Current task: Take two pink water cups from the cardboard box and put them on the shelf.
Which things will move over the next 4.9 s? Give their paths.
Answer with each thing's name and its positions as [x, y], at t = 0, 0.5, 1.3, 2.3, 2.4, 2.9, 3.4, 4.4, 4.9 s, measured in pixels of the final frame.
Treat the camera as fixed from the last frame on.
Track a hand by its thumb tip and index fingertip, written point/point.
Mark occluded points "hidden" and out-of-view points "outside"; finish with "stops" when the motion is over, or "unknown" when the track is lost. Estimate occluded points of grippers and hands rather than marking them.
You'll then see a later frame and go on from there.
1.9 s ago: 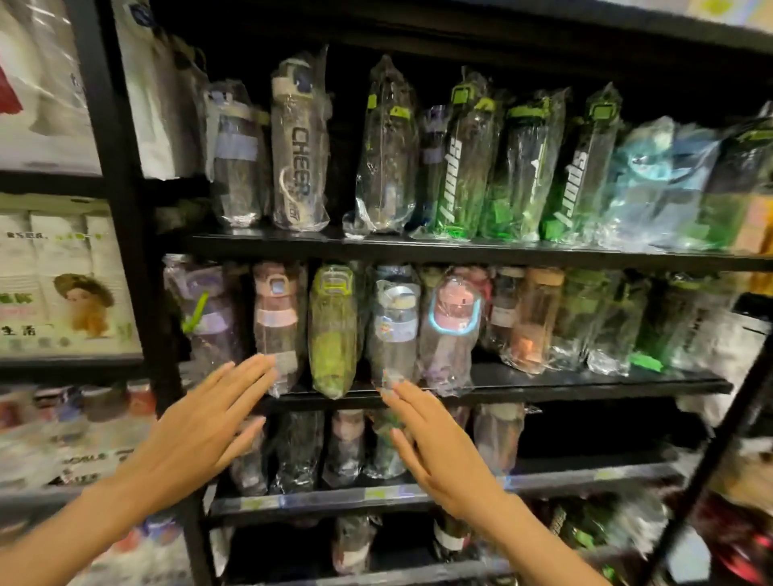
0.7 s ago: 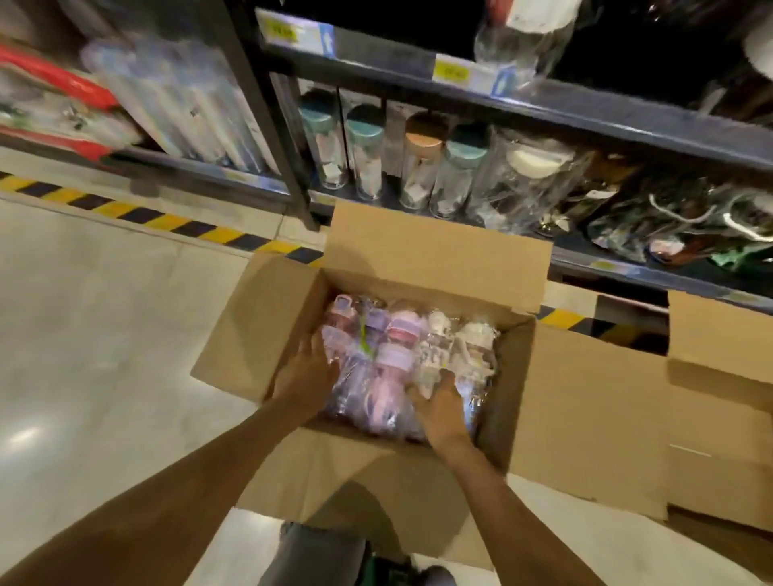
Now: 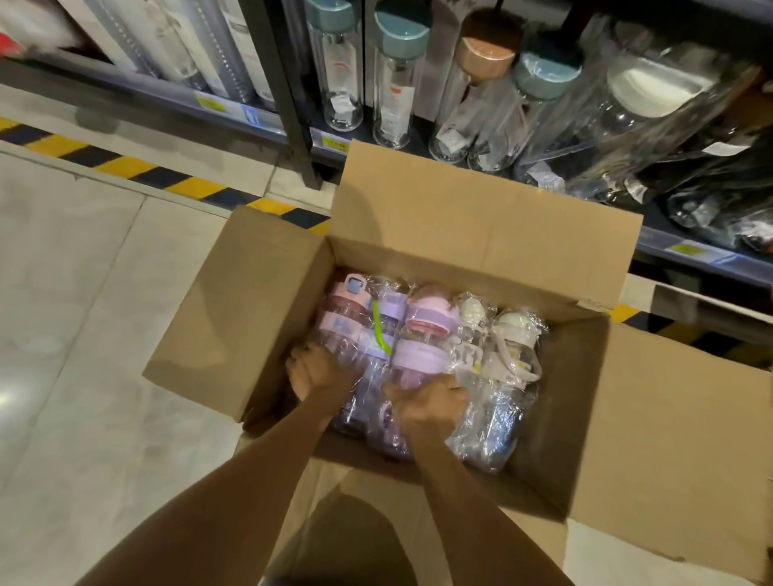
slim pink bottle with blue lid button: [339, 336] [339, 345] [378, 372] hidden hidden hidden hidden hidden hidden
large pink bottle with lilac bands: [417, 366] [420, 370] [520, 399] hidden hidden hidden hidden hidden hidden
left hand: [358, 361]/[311, 345] [368, 356]/[323, 349] [394, 362]/[378, 373] unknown
right hand: [383, 381]/[446, 380] [392, 368]/[447, 376] [487, 414]/[509, 394] unknown

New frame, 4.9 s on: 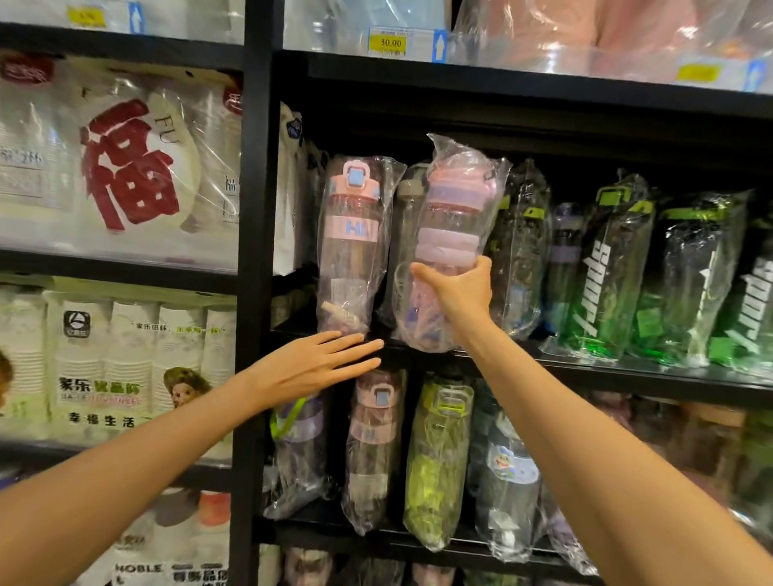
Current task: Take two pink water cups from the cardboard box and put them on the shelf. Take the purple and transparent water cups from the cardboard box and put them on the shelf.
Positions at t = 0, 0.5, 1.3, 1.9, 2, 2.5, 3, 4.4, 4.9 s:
large pink bottle with lilac bands: [446, 251] [432, 251] stops
left hand: [315, 369]/[378, 351] [320, 383]/[372, 350] [323, 389]/[370, 353] [331, 406]/[366, 361] [339, 402]/[368, 356] [367, 483]/[371, 424] outside outside outside
right hand: [412, 262]/[459, 255] [397, 263]/[458, 258] [393, 275]/[451, 258] [395, 273]/[474, 258] [407, 273]/[474, 262] [466, 511]/[457, 460] outside outside outside

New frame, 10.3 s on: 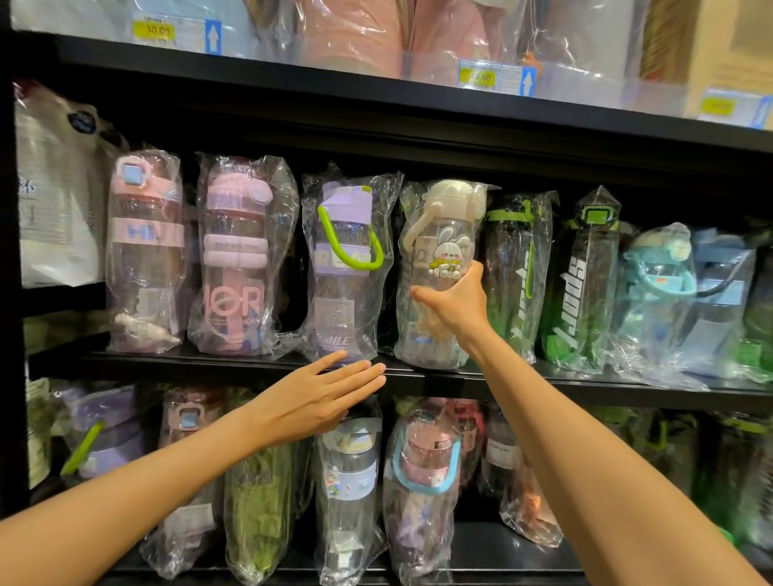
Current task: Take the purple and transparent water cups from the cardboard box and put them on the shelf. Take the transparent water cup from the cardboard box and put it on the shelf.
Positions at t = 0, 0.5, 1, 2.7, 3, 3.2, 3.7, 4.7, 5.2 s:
left hand: [350, 398]/[381, 370] [347, 401]/[380, 369] [341, 404]/[376, 370] outside outside outside outside outside outside
right hand: [412, 285]/[457, 263] [405, 294]/[468, 271] [410, 293]/[473, 272] outside outside outside outside outside [756, 566]/[706, 491]

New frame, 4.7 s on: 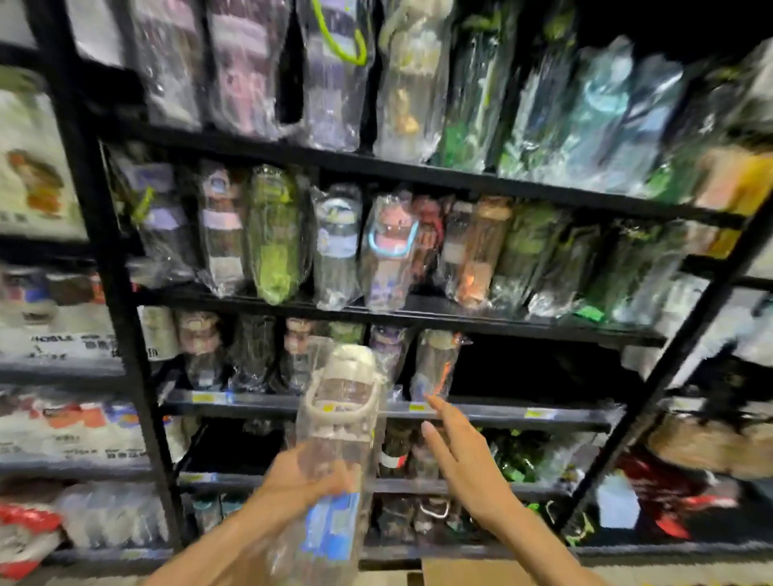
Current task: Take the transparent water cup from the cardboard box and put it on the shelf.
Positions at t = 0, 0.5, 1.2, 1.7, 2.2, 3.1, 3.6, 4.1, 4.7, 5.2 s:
clear bottle with cream lid and blue label: [336, 459] [446, 222] [518, 73] [509, 89] [502, 90] [505, 87] [498, 89] [502, 86] stops
left hand: [355, 498]/[339, 465] [464, 252]/[440, 241] [527, 103]/[501, 88] [523, 114]/[488, 100] [513, 116]/[483, 105] [499, 120]/[489, 116] [498, 116]/[467, 111] [498, 119]/[462, 97] [469, 159]/[461, 130] [331, 347]/[336, 317]
right hand: [421, 423]/[420, 391] [549, 228]/[545, 206] [541, 179]/[521, 165] [547, 178]/[523, 171] [537, 184]/[521, 174] [533, 187]/[521, 175] [533, 188]/[520, 176] [533, 187]/[521, 174] [542, 224]/[538, 203] [478, 355]/[475, 329]

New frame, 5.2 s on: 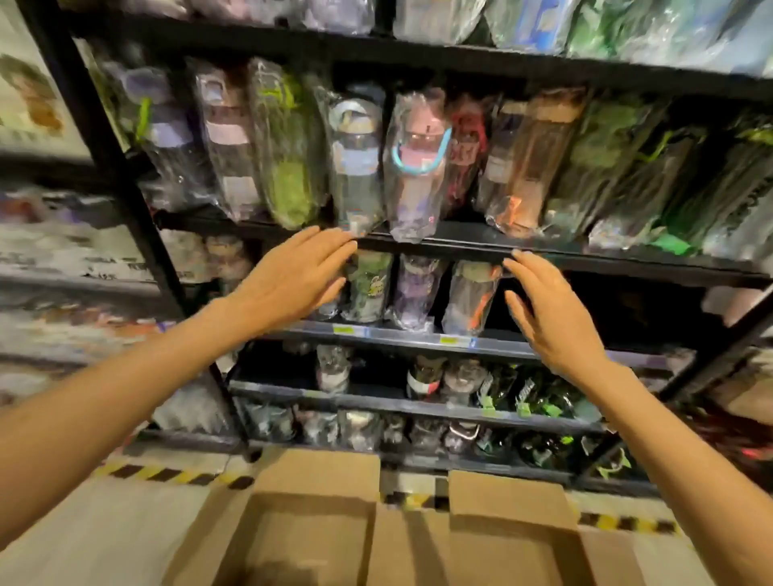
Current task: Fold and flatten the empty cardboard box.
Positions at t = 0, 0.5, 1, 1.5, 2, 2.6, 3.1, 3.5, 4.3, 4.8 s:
cardboard box with red print: [302, 538] [302, 538] [302, 538] [302, 563] outside outside outside outside outside outside
left hand: [335, 278]/[342, 244] [191, 488]/[192, 460] outside outside outside [159, 582]/[157, 577] [279, 556]/[284, 566] outside outside outside
right hand: [510, 293]/[510, 262] [344, 482]/[346, 456] [331, 500]/[328, 476] [320, 494]/[327, 456] [318, 558]/[328, 507] outside/[326, 555] [291, 540]/[294, 531] [297, 562]/[303, 530] outside outside

